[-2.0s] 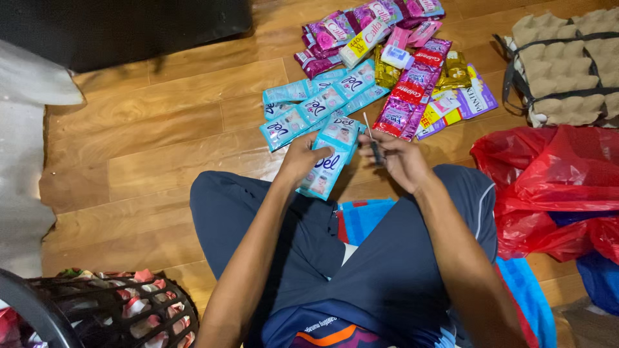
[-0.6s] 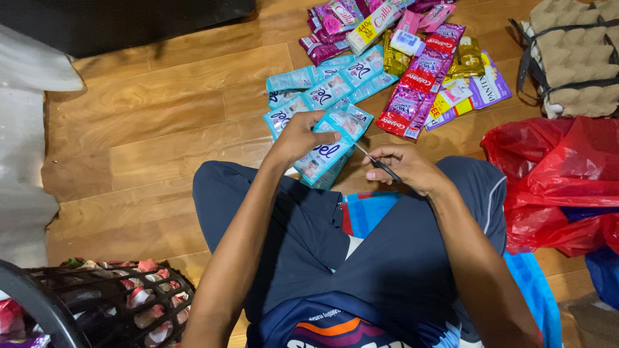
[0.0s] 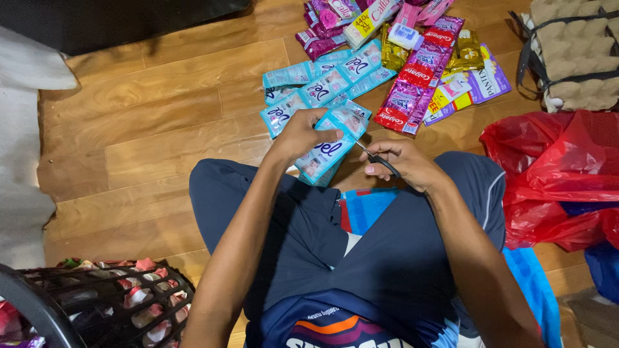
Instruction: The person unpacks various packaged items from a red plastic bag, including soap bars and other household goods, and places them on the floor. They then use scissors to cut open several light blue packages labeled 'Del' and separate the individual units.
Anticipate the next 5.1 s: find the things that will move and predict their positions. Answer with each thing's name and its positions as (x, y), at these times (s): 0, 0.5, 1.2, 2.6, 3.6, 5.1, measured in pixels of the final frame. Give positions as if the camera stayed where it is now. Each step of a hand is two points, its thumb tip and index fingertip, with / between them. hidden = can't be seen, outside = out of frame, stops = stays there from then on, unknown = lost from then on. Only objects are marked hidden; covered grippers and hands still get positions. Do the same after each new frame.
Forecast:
left hand: (341, 136)/(341, 128) (342, 137)/(341, 129) (342, 141)/(345, 130) (344, 151)/(346, 137) (337, 142)/(341, 133) (335, 142)/(338, 128)
right hand: (367, 169)/(364, 160) (366, 171)/(362, 162) (367, 170)/(361, 163) (360, 171)/(358, 162) (360, 172)/(372, 157) (355, 163)/(363, 149)

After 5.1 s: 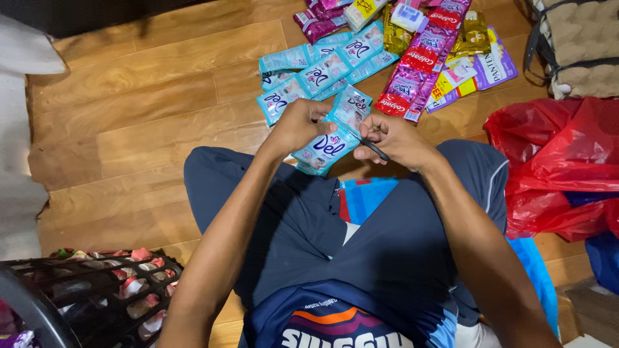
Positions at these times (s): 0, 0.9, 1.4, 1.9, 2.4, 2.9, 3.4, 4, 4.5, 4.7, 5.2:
black-handled scissors: (366, 143) (365, 143) (367, 144) (335, 131) (331, 111) (392, 109) (395, 118) (458, 80) (532, 34) (479, 92) (386, 135)
light blue Del sachet strip: (338, 133) (339, 132) (353, 108) (313, 144) (313, 144) (345, 120) (370, 134) (413, 87) (416, 88) (403, 106) (395, 100)
light blue Del sachet: hidden hidden (327, 154) (229, 126) (140, 128) (169, 116) stops
left hand: (335, 130)/(338, 116) (337, 132)/(339, 115) (334, 139)/(335, 107) (223, 98)/(219, 97) (170, 107)/(158, 89) (362, 138)/(335, 112) (358, 99)/(354, 103) (391, 92)/(396, 70) (309, 120)/(301, 97) (303, 137)/(285, 117) (343, 136)/(328, 114)
right hand: (355, 153)/(363, 139) (353, 150)/(357, 140) (357, 150)/(362, 138) (335, 140)/(333, 122) (332, 122)/(328, 103) (386, 117)/(390, 108) (394, 118)/(393, 117) (407, 105)/(399, 99) (511, 39)/(535, 26) (474, 85)/(478, 80) (386, 140)/(385, 139)

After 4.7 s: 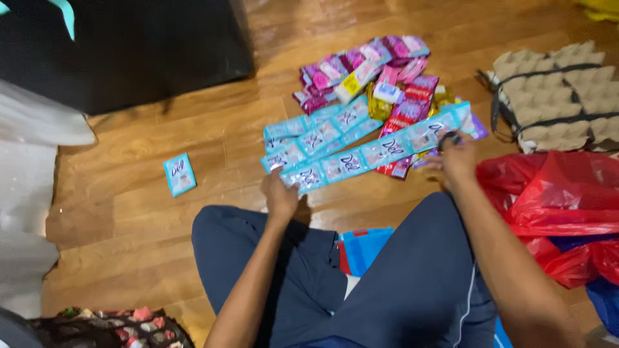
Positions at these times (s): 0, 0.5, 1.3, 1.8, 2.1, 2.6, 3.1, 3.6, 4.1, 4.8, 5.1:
black-handled scissors: (449, 139) (372, 179) (374, 192) (350, 193) stops
left hand: (297, 184)/(281, 166) (334, 182)/(319, 163) (324, 171)/(321, 170) (319, 165)/(321, 165) (321, 166)/(324, 162) (322, 167)/(326, 162) (324, 168)/(327, 163) (324, 170)/(327, 163) (330, 174)/(333, 168) (328, 178)/(331, 170) (327, 180)/(325, 167)
right hand: (444, 134)/(447, 129) (372, 184)/(372, 183) (369, 186)/(367, 195) (350, 194)/(351, 202) (351, 190)/(350, 196) (353, 191)/(348, 194) (353, 189)/(347, 195) (350, 192)/(348, 196) (350, 191)/(350, 193) (349, 193)/(357, 191) (347, 197)/(355, 188)

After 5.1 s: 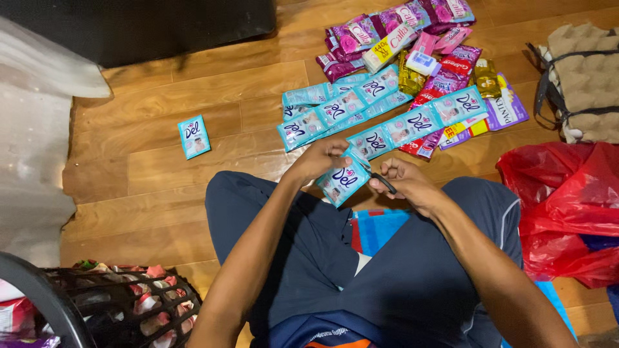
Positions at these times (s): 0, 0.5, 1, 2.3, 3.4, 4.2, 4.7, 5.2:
black-handled scissors: (377, 178) (379, 172) (375, 165) (398, 152) (353, 184) (348, 183) (347, 178) (344, 172)
light blue Del sachet strip: (399, 131) (402, 131) (411, 125) (411, 125) (373, 139) (378, 136) (377, 133) (373, 131)
light blue Del sachet: hidden hidden (346, 183) (192, 149) stops
left hand: (351, 162)/(350, 147) (354, 157)/(359, 138) (355, 171)/(364, 150) (335, 149)/(325, 130) (322, 164)/(324, 163) (325, 172)/(326, 157) (328, 172)/(328, 158) (328, 168)/(329, 159)
right hand: (373, 181)/(381, 173) (373, 172)/(380, 172) (373, 168)/(380, 167) (388, 150)/(392, 155) (348, 177)/(350, 190) (343, 179)/(347, 188) (343, 176)/(347, 186) (342, 168)/(344, 178)

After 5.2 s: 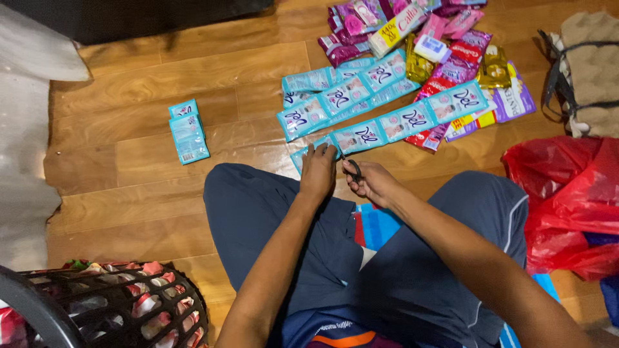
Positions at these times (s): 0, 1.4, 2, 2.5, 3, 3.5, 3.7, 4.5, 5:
black-handled scissors: (350, 166) (351, 164) (352, 162) (354, 161) (356, 160) (357, 160) (356, 160) (359, 158) (361, 153)
light blue Del sachet strip: (389, 128) (385, 123) (385, 122) (387, 122) (387, 122) (388, 121) (387, 121) (388, 119) (405, 112)
left hand: (332, 161)/(334, 151) (335, 162)/(337, 155) (338, 162)/(338, 157) (341, 162)/(340, 157) (344, 163)/(344, 159) (344, 164)/(343, 159) (344, 164)/(343, 159) (345, 168)/(346, 164) (348, 178)/(348, 175)
right hand: (348, 162)/(350, 172) (348, 160)/(351, 171) (345, 159)/(353, 172) (348, 158)/(354, 167) (350, 153)/(355, 167) (350, 153)/(355, 166) (351, 155)/(357, 161) (352, 154)/(358, 160) (352, 148)/(360, 156)

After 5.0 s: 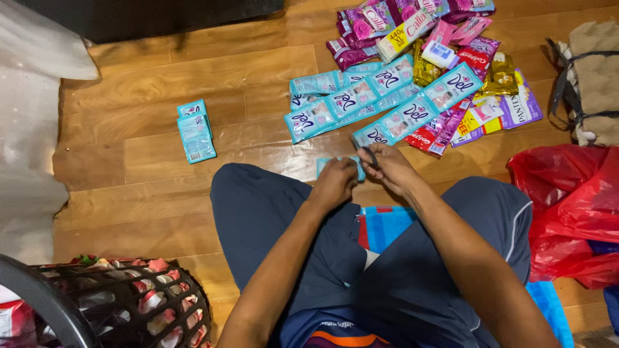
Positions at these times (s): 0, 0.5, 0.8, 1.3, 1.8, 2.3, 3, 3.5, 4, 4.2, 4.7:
black-handled scissors: (368, 155) (378, 138) (375, 149) (404, 152) (405, 157) (377, 169) (369, 167) stops
light blue Del sachet strip: (419, 110) (419, 110) (419, 110) (423, 112) (433, 103) (395, 125) (378, 130) (373, 131) stops
light blue Del sachet: (339, 168) (286, 116) (216, 97) (223, 122) stops
left hand: (354, 179)/(355, 176) (271, 106)/(268, 107) (209, 100)/(203, 96) (351, 144)/(345, 128) (363, 142)/(359, 124) (332, 156)/(336, 147) (346, 165)/(345, 152) (346, 156)/(344, 154) (349, 157)/(348, 155) stops
right hand: (360, 149)/(367, 157) (384, 133)/(382, 142) (366, 143)/(369, 148) (396, 147)/(397, 151) (393, 149)/(396, 159) (370, 167)/(376, 177) (364, 165)/(370, 174) (362, 167)/(368, 175) (362, 162)/(368, 172) stops

